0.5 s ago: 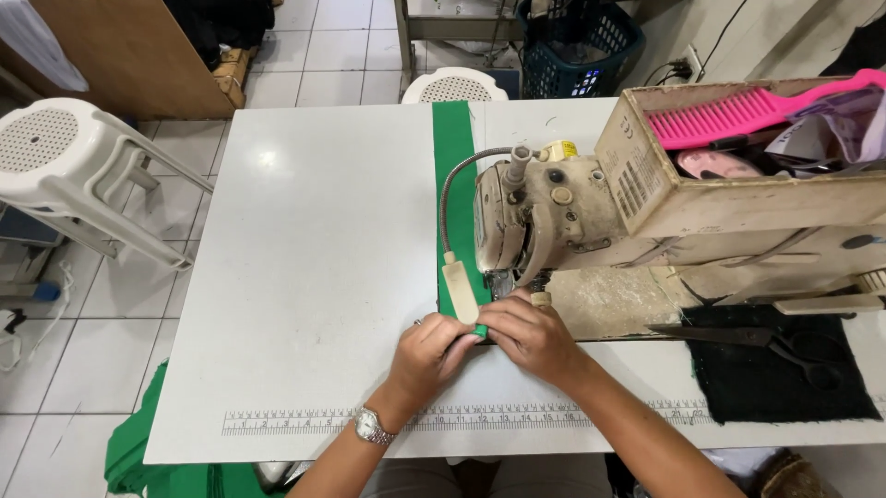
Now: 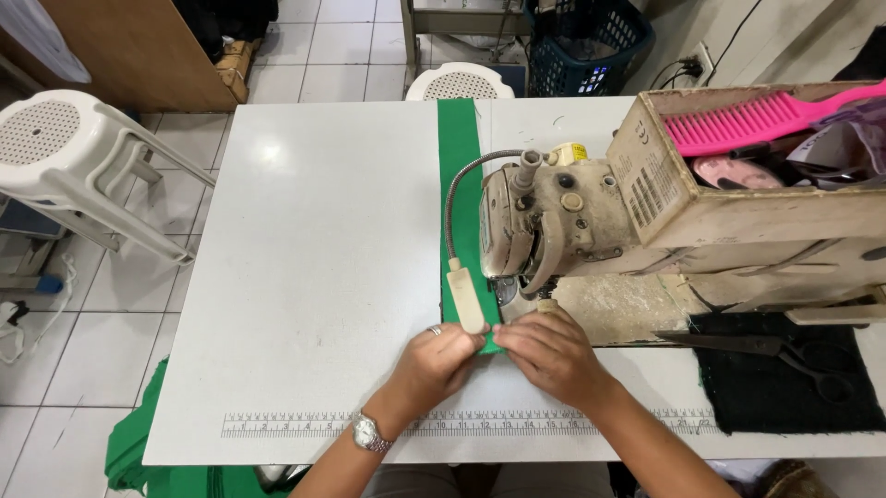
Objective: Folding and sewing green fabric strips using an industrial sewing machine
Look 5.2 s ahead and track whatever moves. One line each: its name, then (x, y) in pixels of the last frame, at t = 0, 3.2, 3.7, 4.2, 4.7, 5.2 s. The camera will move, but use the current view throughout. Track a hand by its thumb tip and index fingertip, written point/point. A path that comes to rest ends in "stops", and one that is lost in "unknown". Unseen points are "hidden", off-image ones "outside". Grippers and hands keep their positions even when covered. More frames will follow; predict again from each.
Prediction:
green fabric strip: (462, 214) (447, 199) stops
green fabric strip: hidden hidden hidden outside (484, 460) (498, 460)

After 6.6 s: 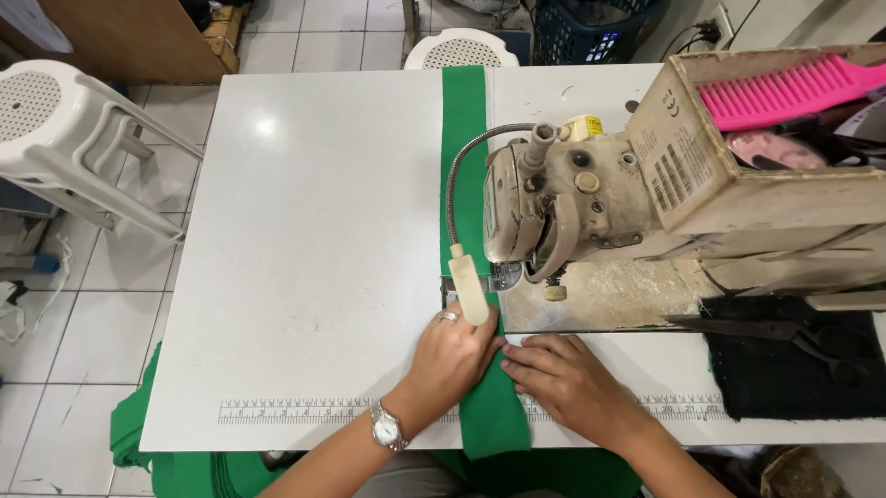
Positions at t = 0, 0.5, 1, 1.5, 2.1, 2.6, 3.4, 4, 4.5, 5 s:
green fabric strip: (493, 404) (476, 396) (482, 401) (482, 391) (485, 353) (477, 348) (490, 353) (497, 379) (488, 334) (474, 329)
left hand: (500, 337)/(494, 312) (494, 315)/(489, 288) (501, 319)/(503, 287) (500, 310)/(489, 299) (499, 283)/(487, 229) (523, 431)/(496, 428) (531, 448)/(534, 425) (498, 336)/(504, 315) (484, 263)/(485, 253) (481, 407)/(485, 420)
right hand: (517, 387)/(502, 364) (500, 371)/(492, 346) (507, 375)/(498, 351) (509, 365)/(500, 341) (524, 310)/(499, 288) (525, 309)/(502, 288) (520, 398)/(511, 384) (513, 348)/(509, 343) (507, 293)/(505, 291) (521, 296)/(496, 279)

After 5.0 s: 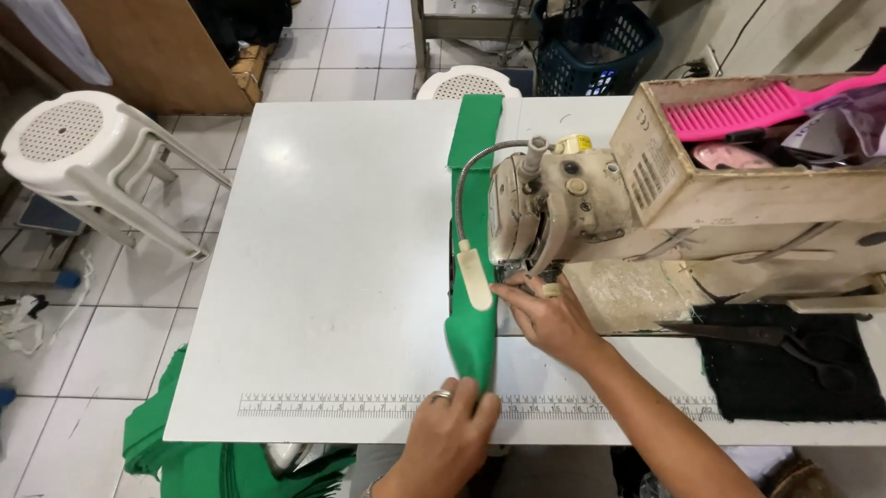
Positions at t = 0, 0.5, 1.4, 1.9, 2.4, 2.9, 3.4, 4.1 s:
green fabric strip: (472, 332) (476, 332) (495, 360) (488, 324) (476, 298) (448, 279) (438, 268) (459, 254)
left hand: (477, 403)/(481, 414) (489, 406)/(495, 405) (490, 340)/(503, 319) (483, 269)/(485, 255) (536, 430)/(517, 412) (485, 398)/(485, 409) (492, 400)/(490, 406) (494, 384)/(485, 360)
right hand: (517, 304)/(494, 287) (510, 374)/(480, 362) (514, 356)/(506, 350) (509, 300)/(503, 294) (505, 306)/(493, 286) (501, 351)/(481, 340) (507, 419)/(513, 400) (501, 399)/(507, 404)

